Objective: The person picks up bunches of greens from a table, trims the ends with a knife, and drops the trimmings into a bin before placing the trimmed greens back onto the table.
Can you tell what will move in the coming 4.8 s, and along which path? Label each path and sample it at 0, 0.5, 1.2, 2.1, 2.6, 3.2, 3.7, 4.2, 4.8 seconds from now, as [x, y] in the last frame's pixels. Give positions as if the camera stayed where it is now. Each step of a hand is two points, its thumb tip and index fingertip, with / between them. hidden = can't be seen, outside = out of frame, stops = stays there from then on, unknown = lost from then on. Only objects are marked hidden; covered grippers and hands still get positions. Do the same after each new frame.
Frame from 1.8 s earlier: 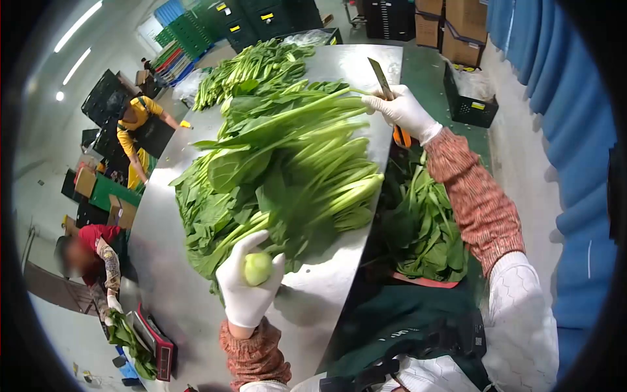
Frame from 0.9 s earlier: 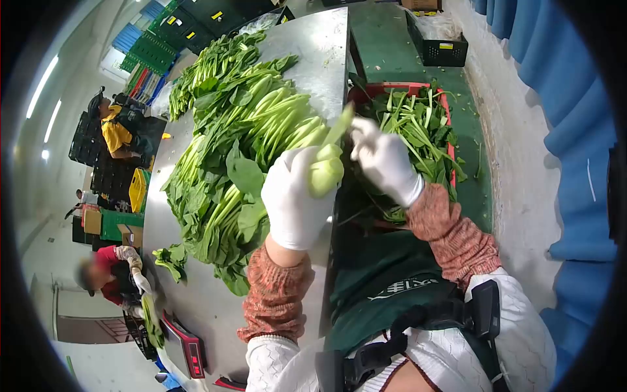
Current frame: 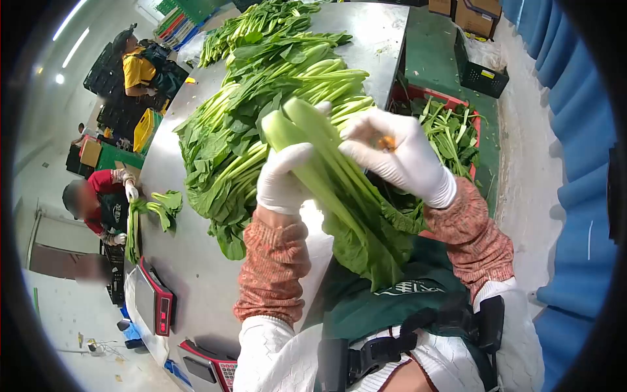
orange-handled knife: [388, 143] [416, 144] hidden [401, 96] [408, 80] [437, 126] [450, 131] [362, 162] [454, 146]
bunch of leafy greens: [335, 191] [315, 177] [171, 243] stops
bunch of leafy greens: hidden hidden hidden [323, 128] [317, 85] [418, 141] [345, 158] [307, 177] [276, 180]
left hand: [305, 146]/[309, 104] [327, 174]/[318, 147] [156, 280]/[161, 274] [334, 148]/[334, 136] [353, 120]/[358, 100] [415, 134]/[408, 123] [360, 141]/[352, 128] [334, 177]/[328, 162] [259, 186]/[256, 179]
right hand: [346, 146]/[354, 136] [385, 132]/[381, 118] [464, 161]/[465, 155] [385, 100]/[387, 101] [386, 92]/[384, 92] [430, 124]/[425, 114] [433, 118]/[423, 110] [337, 167]/[334, 150] [442, 145]/[448, 126]

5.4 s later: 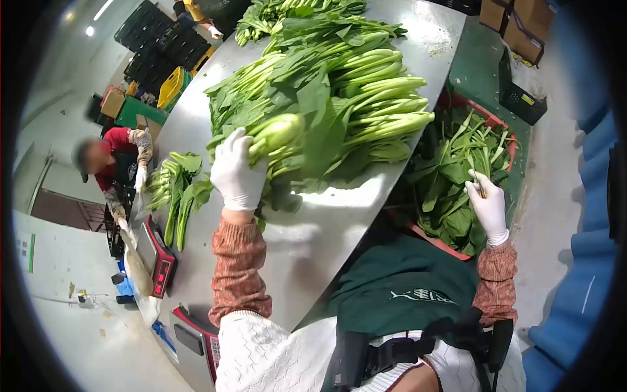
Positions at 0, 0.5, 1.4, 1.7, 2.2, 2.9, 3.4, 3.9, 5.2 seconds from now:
orange-handled knife: [481, 188] [424, 174] [506, 185] [526, 165] [501, 175] [437, 121] [445, 125] [432, 137] hidden
bunch of leafy greens: [263, 140] [368, 172] [456, 183] [457, 187] [447, 199] [279, 218] [385, 146] [389, 149] [447, 167]
left hand: [261, 152]/[254, 138] [367, 193]/[373, 157] [483, 197]/[486, 170] [493, 198]/[495, 178] [490, 204]/[488, 186] [289, 195]/[286, 169] [411, 158]/[410, 143] [417, 163]/[416, 149] [488, 118]/[483, 110]
right hand: [468, 185]/[471, 173] [428, 179]/[428, 151] [511, 181]/[508, 145] [514, 161]/[506, 147] [484, 194]/[500, 181] [426, 120]/[432, 112] [425, 129]/[426, 120] [438, 140]/[431, 113] [502, 127]/[504, 120]

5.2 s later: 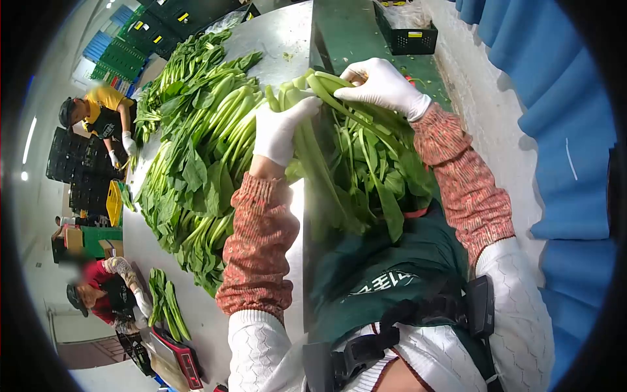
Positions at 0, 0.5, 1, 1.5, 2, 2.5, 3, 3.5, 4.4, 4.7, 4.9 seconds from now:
orange-handled knife: hidden [349, 98] [205, 184] [337, 169] hidden hidden hidden hidden [410, 199] [390, 204] [340, 216]
bunch of leafy greens: [328, 157] [339, 156] [248, 232] [149, 291] [161, 281] [161, 281] [161, 281] hidden hidden hidden hidden
large bundle of leafy greens: hidden hidden hidden hidden hidden [203, 154] [207, 136] [216, 131] [181, 143] [221, 221] [229, 223]
left hand: [311, 101]/[310, 95] [270, 90]/[277, 76] [160, 236]/[163, 206] [147, 329]/[153, 319] [193, 296]/[196, 289] [215, 250]/[208, 243] [195, 166]/[173, 142] [205, 170]/[183, 147] [155, 192]/[140, 163] [236, 278]/[208, 258] [250, 279]/[219, 263]
right hand: [340, 94]/[345, 83] [308, 95]/[305, 93] [201, 205]/[194, 180] [312, 161]/[311, 151] [356, 205]/[352, 207] [371, 199]/[361, 190] [377, 186]/[371, 182] [381, 186]/[377, 184] [397, 179]/[390, 178] [371, 189]/[366, 186] [325, 221]/[322, 206]

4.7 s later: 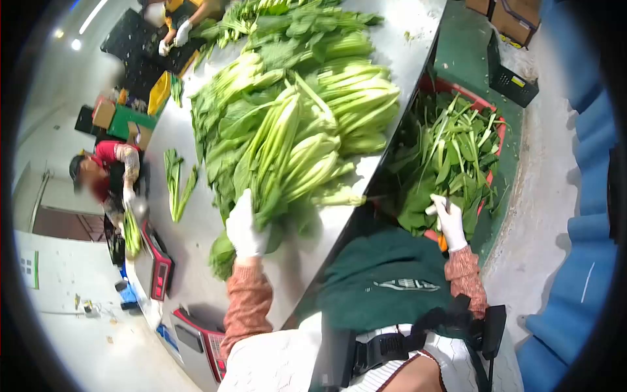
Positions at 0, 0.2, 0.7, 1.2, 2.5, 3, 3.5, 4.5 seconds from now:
orange-handled knife: [444, 225] [400, 212] [397, 201] [403, 205] [318, 197] [327, 197] [311, 175] [467, 182]
bunch of leafy greens: hidden hidden hidden [258, 235] [263, 237] [277, 232] [217, 180] [349, 185]
left hand: [265, 221]/[248, 188] [276, 228]/[255, 198] [217, 239]/[214, 232] [243, 245]/[237, 229] [268, 251]/[247, 229] [293, 249]/[260, 226] [233, 242]/[206, 240] [417, 188]/[398, 168]
right hand: [436, 202]/[431, 197] [385, 210]/[387, 193] [380, 202]/[377, 195] [390, 205]/[385, 201] [299, 207]/[298, 198] [311, 207]/[312, 202] [288, 161]/[286, 160] [430, 165]/[430, 138]

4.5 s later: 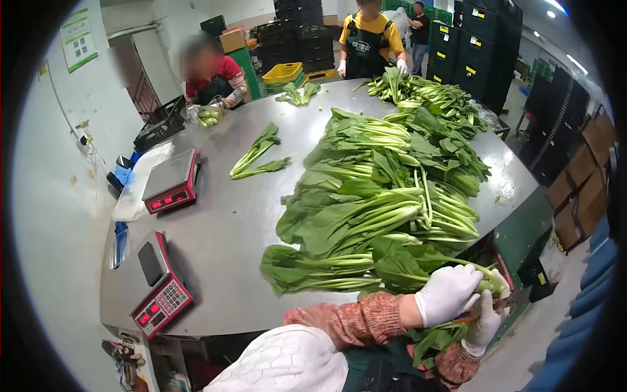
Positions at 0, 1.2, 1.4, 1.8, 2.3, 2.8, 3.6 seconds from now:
orange-handled knife: [498, 307] [485, 307] [479, 304] [477, 312] [476, 318] [457, 313] [477, 293]
bunch of leafy greens: [436, 272] [440, 287] [454, 282] [466, 294] [402, 290] [353, 267] [449, 277]
left hand: [473, 296]/[473, 280] [461, 302]/[462, 286] [464, 294]/[467, 281] [471, 304]/[475, 294] [422, 309]/[431, 300] [360, 265]/[368, 250] [456, 287]/[482, 272]
right hand: [487, 288]/[494, 274] [481, 296]/[478, 299] [476, 299]/[487, 276] [482, 300]/[484, 293] [472, 310]/[466, 310] [452, 308]/[449, 307] [474, 296]/[477, 286]

